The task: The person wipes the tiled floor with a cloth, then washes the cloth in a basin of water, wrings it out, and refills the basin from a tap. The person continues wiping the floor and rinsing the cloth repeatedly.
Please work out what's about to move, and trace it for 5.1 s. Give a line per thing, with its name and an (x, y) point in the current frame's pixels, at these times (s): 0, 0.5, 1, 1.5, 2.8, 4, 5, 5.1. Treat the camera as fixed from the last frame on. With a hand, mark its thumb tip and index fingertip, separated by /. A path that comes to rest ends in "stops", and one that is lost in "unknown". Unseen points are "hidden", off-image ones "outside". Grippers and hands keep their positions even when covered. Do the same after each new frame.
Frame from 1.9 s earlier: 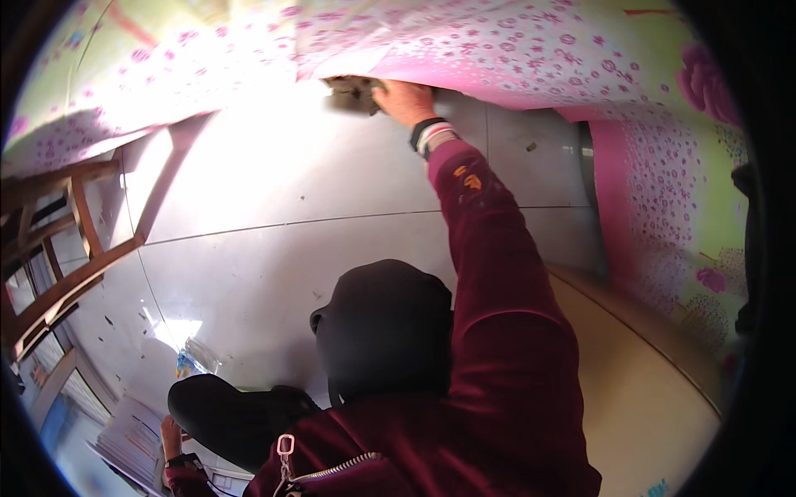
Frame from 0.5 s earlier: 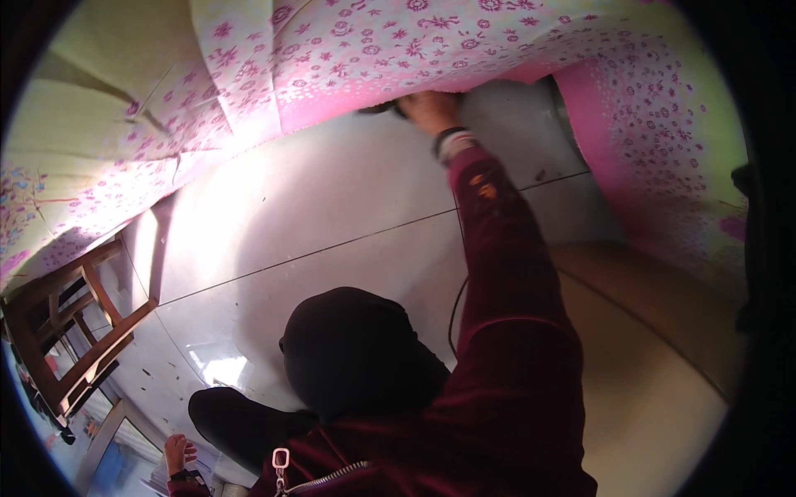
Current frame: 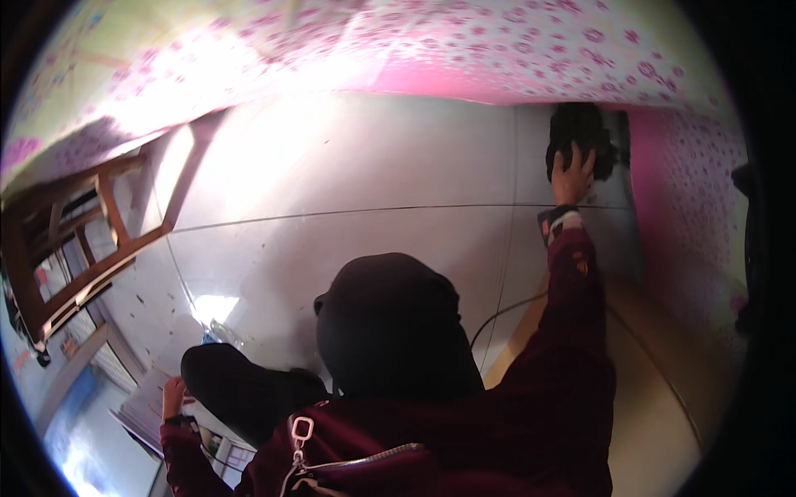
dark olive cloth: (580, 137) (316, 178) (307, 181) (251, 131) (202, 218) (367, 116) (608, 184) (603, 170)
left hand: (183, 378)/(187, 379) (213, 377)/(213, 377) (218, 385)/(217, 383) (237, 407)/(236, 405) (251, 421)/(256, 423) (178, 373)/(180, 372) (174, 368)/(175, 365) (183, 369)/(184, 367)
right hand: (557, 154)/(573, 141) (341, 213)/(323, 199) (351, 192)/(356, 143) (260, 144)/(240, 107) (219, 209)/(207, 219) (398, 128)/(387, 99) (592, 185)/(601, 186) (582, 165)/(591, 167)

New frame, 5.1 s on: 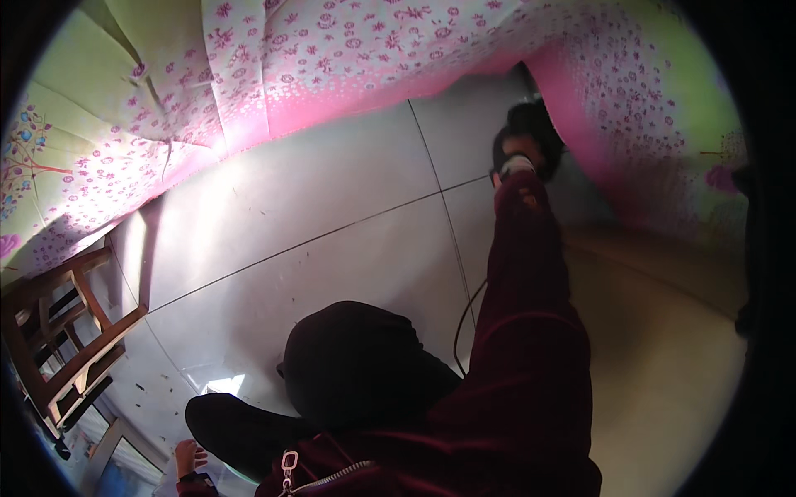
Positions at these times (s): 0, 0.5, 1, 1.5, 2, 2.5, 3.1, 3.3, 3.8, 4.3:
dark olive cloth: (529, 130) (342, 192) (502, 139) (558, 169) (559, 169) (378, 103) (240, 292) (246, 210) (181, 199) (202, 317)
left hand: (193, 442)/(195, 441) (187, 415)/(191, 413) (171, 413)/(172, 410) (151, 414)/(152, 410) (165, 413)/(168, 410) (188, 417)/(191, 416) (223, 443)/(227, 442) (224, 445)/(224, 441) (235, 455)/(231, 450) (243, 460)/(238, 455)
right hand: (506, 135)/(516, 133) (351, 237)/(344, 220) (495, 162)/(512, 147) (552, 177)/(567, 184) (547, 175)/(562, 179) (363, 114)/(373, 90) (266, 285)/(247, 272) (256, 181)/(248, 153) (201, 249)/(178, 236) (237, 332)/(226, 340)

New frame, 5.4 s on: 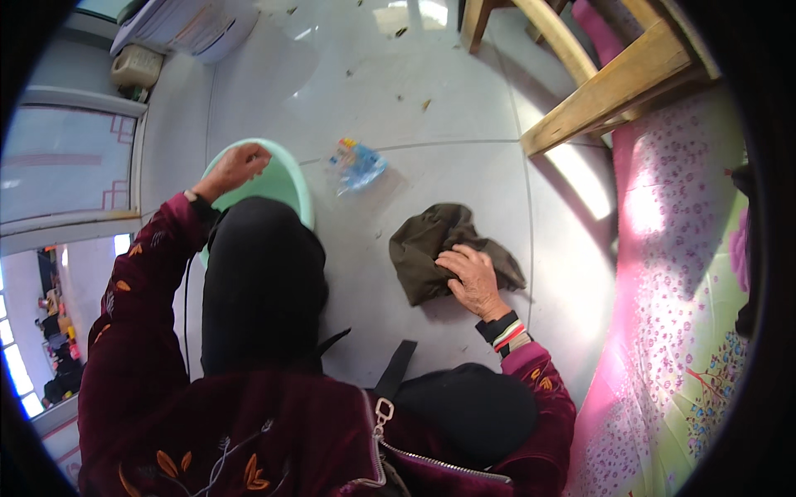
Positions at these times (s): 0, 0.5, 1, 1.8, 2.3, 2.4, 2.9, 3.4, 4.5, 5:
dark olive cloth: (445, 251) (444, 259) (444, 259) (444, 259) (444, 259) (444, 259) (444, 259) (444, 259) (459, 262) (456, 300)
left hand: (264, 160)/(267, 160) (232, 182)/(234, 184) (201, 261)/(205, 262) (109, 283)/(121, 286) (90, 268)/(100, 272) (87, 267)/(98, 271) (91, 327)/(101, 330) (109, 351)/(117, 355) (120, 328)/(123, 333) (122, 320)/(126, 324)
right hand: (451, 283)/(441, 262) (539, 272)/(541, 243) (546, 385)/(550, 363) (560, 431)/(561, 396) (420, 446)/(435, 399) (388, 430)/(407, 384) (283, 364)/(302, 336) (329, 317)/(345, 300) (430, 274)/(464, 279) (503, 335)/(501, 331)

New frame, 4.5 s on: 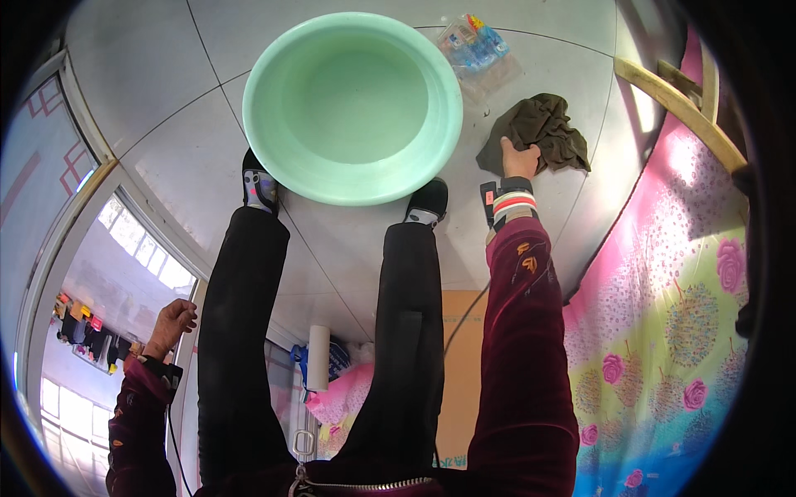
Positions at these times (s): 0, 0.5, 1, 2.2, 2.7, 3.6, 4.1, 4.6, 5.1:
dark olive cloth: (535, 133) (580, 213) (468, 353) (344, 96) (335, 102) (346, 109) (369, 105) (351, 121) (365, 110)
right hand: (507, 140)/(533, 145) (609, 249)/(603, 240) (531, 407)/(536, 356) (354, 87)/(356, 65) (332, 125)/(351, 89) (347, 142)/(355, 113) (364, 102)/(369, 93) (353, 161)/(353, 126) (352, 113)/(361, 104)

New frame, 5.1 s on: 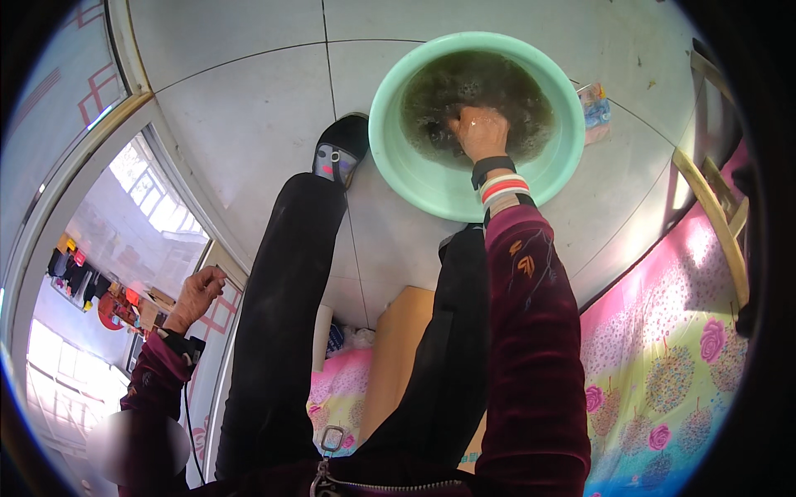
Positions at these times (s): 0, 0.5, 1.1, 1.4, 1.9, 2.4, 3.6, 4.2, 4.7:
dark olive cloth: (468, 122) (468, 119) (462, 120) (473, 135) (458, 108) (460, 177) (473, 120) (470, 323) (481, 140)
left hand: (220, 282)/(222, 279) (231, 284)/(234, 283) (221, 280)/(223, 278) (232, 281)/(234, 280) (235, 288)/(236, 286) (243, 287)/(245, 286) (227, 286)/(230, 284) (242, 290)/(246, 288) (241, 288)/(244, 288)
right hand: (452, 120)/(461, 113) (457, 164)/(474, 135) (468, 108)/(478, 99) (482, 191)/(485, 187) (462, 128)/(481, 124) (475, 275)/(492, 267) (477, 161)/(476, 155) (508, 417)/(508, 407) (501, 208)/(505, 192)

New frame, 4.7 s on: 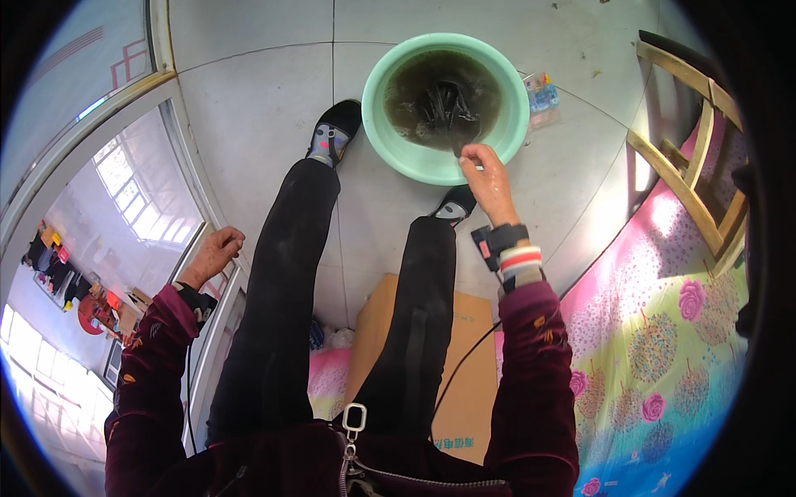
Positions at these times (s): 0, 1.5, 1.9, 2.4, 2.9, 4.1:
dark olive cloth: (448, 112) (444, 153) (453, 108) (447, 107) (463, 125) (440, 155)
left hand: (240, 242)/(242, 243) (247, 239)/(249, 239) (245, 236)/(247, 235) (270, 215)/(274, 211) (335, 208)/(336, 188) (418, 135)/(424, 128)
right hand: (466, 164)/(468, 151) (457, 225)/(475, 222) (472, 145)/(487, 119) (444, 118)/(459, 105) (470, 151)/(466, 144) (474, 176)/(458, 150)

